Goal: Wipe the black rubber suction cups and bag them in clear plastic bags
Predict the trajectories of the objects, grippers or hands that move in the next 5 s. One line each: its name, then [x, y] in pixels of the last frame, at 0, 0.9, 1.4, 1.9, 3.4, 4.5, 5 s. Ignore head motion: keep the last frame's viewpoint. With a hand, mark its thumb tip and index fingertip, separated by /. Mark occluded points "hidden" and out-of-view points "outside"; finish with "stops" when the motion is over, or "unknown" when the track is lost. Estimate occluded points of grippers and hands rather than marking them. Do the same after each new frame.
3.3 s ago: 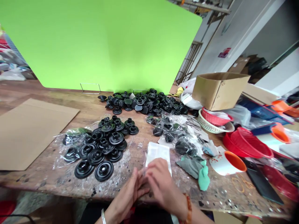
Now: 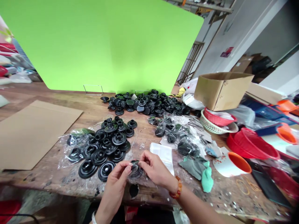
black rubber suction cup: [135, 169] [133, 186] [141, 153] hidden hidden hidden hidden
black rubber suction cup: [129, 132] [129, 132] [129, 132] [129, 132] [129, 132] [137, 163] [140, 150]
clear plastic bag: [136, 179] [134, 196] [141, 151] hidden hidden hidden hidden
clear plastic bag: hidden hidden hidden hidden [130, 194] [137, 196] [130, 190]
left hand: [131, 167]/[133, 165] [133, 171]/[132, 173] [122, 162]/[122, 161] [130, 166]/[129, 166] [132, 168]/[130, 181] [126, 170]/[128, 179] [132, 177]/[135, 180]
right hand: [140, 163]/[141, 165] [136, 173]/[137, 176] [147, 140]/[145, 143] [162, 147]/[161, 149] [132, 134]/[128, 128] [142, 162]/[148, 177] [140, 151]/[138, 146]

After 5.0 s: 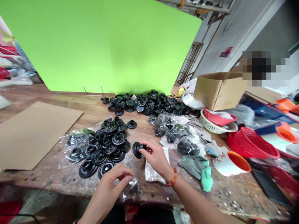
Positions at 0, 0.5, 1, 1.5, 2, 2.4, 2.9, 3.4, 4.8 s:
black rubber suction cup: [139, 149] [135, 171] [131, 169] [130, 177] [136, 166] [145, 126] stops
clear plastic bag: [129, 189] [134, 191] [137, 192] [132, 194] [136, 168] [146, 126] stops
clear plastic bag: hidden hidden hidden hidden hidden hidden [155, 162] [132, 184] [145, 200]
left hand: [132, 176]/[134, 180] [131, 166]/[132, 168] [130, 166]/[130, 167] [127, 166]/[124, 172] [122, 162]/[117, 155] [138, 171]/[139, 172] [144, 171]/[148, 170] [133, 168]/[135, 168] [127, 181]/[128, 189]
right hand: [139, 151]/[137, 146] [133, 159]/[136, 166] [138, 165]/[139, 167] [139, 171]/[136, 173] [134, 160]/[135, 162] [156, 138]/[153, 135] [155, 162]/[152, 165] [135, 164]/[131, 168] [150, 154]/[154, 177]

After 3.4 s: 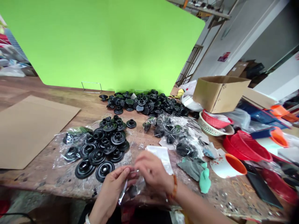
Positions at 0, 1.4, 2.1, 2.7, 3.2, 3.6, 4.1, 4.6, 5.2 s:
black rubber suction cup: [131, 124] [131, 124] [137, 162] [134, 177] [132, 176] [133, 174] [152, 140] stops
clear plastic bag: [132, 185] [146, 202] [137, 184] [137, 187] [134, 188] [133, 175] [153, 139] stops
clear plastic bag: hidden hidden hidden hidden hidden hidden [159, 165] [156, 163] [129, 205]
left hand: [133, 169]/[135, 169] [128, 184]/[129, 192] [137, 177]/[140, 179] [131, 167]/[131, 169] [129, 166]/[127, 169] [121, 164]/[120, 164] [129, 167]/[127, 166] [141, 170]/[146, 173] [132, 171]/[130, 178]
right hand: [136, 165]/[132, 170] [152, 155]/[156, 179] [139, 160]/[146, 162] [138, 170]/[140, 172] [137, 172]/[140, 175] [138, 163]/[140, 166] [158, 146]/[158, 149] [155, 163]/[153, 168] [123, 141]/[122, 135]

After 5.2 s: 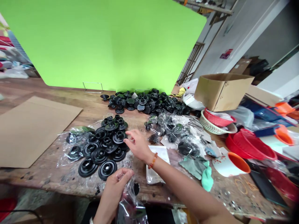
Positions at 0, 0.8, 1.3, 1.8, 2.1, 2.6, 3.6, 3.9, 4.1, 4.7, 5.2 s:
black rubber suction cup: [120, 137] [133, 164] [135, 165] [135, 165] [135, 165] [135, 165] [134, 160] [135, 159] [137, 164] [132, 173] [134, 190]
clear plastic bag: [131, 202] hidden hidden hidden [129, 197] [129, 201] [134, 193] [134, 189] [135, 199] [135, 197] [132, 199]
left hand: [134, 169]/[132, 176] [131, 177]/[132, 184] outside/[135, 217] outside [127, 189]/[125, 177] [130, 176]/[127, 182] [130, 178]/[128, 182] [134, 173]/[135, 176] [134, 170]/[134, 171] [128, 166]/[129, 167] [129, 170]/[127, 175]
right hand: [125, 139]/[124, 134] [137, 163]/[135, 160] [144, 200]/[142, 206] [146, 198]/[141, 201] [135, 191]/[131, 178] [134, 183]/[131, 188] [141, 159]/[132, 155] [138, 156]/[140, 156] [139, 163]/[141, 163] [139, 169]/[140, 172] [136, 179]/[138, 176]

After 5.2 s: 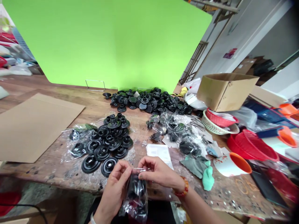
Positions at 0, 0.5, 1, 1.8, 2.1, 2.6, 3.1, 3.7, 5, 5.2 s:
black rubber suction cup: [136, 187] [160, 124] hidden hidden hidden hidden hidden hidden hidden hidden
black rubber suction cup: [127, 142] [127, 142] [127, 142] [127, 142] [127, 142] [127, 142] [133, 162] [135, 163] [138, 169] [135, 171]
clear plastic bag: [135, 195] [161, 123] hidden hidden hidden hidden hidden hidden hidden hidden
clear plastic bag: hidden [162, 162] [162, 162] [159, 161] [154, 174] [128, 193] [128, 188] [140, 209] [139, 188] [139, 182]
left hand: [132, 168]/[130, 173] [136, 166]/[133, 163] [145, 168]/[142, 169] [157, 184]/[158, 178] [147, 173]/[158, 179] [127, 166]/[123, 182] [126, 167]/[126, 166] [132, 183]/[126, 194] [136, 163]/[133, 166] [133, 162]/[131, 165]
right hand: [139, 176]/[141, 173] [171, 120]/[171, 123] [166, 141]/[165, 143] [157, 163]/[155, 167] [152, 187]/[148, 192] [132, 144]/[126, 139] [134, 155]/[130, 157] [144, 197]/[142, 197] [136, 158]/[140, 166] [138, 171]/[141, 171]

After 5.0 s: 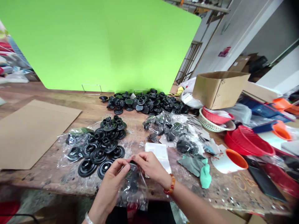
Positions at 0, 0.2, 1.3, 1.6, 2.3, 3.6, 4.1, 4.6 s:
black rubber suction cup: [133, 169] [130, 172] [128, 173] [128, 170] [129, 169] [164, 122] hidden hidden
clear plastic bag: [133, 189] [134, 182] [130, 180] [129, 177] [131, 176] [167, 119] [175, 120] hidden
left hand: [131, 164]/[128, 167] [128, 163]/[126, 166] [126, 164]/[122, 170] [123, 162]/[122, 167] [125, 165]/[120, 166] [134, 167]/[128, 161] [137, 170]/[132, 166] [136, 171]/[132, 169]
right hand: [131, 159]/[136, 167] [133, 172]/[136, 172] [135, 168]/[134, 169] [134, 168]/[132, 168] [143, 170]/[141, 173] [175, 115]/[175, 117] [179, 118]/[178, 118] [153, 161]/[152, 164]

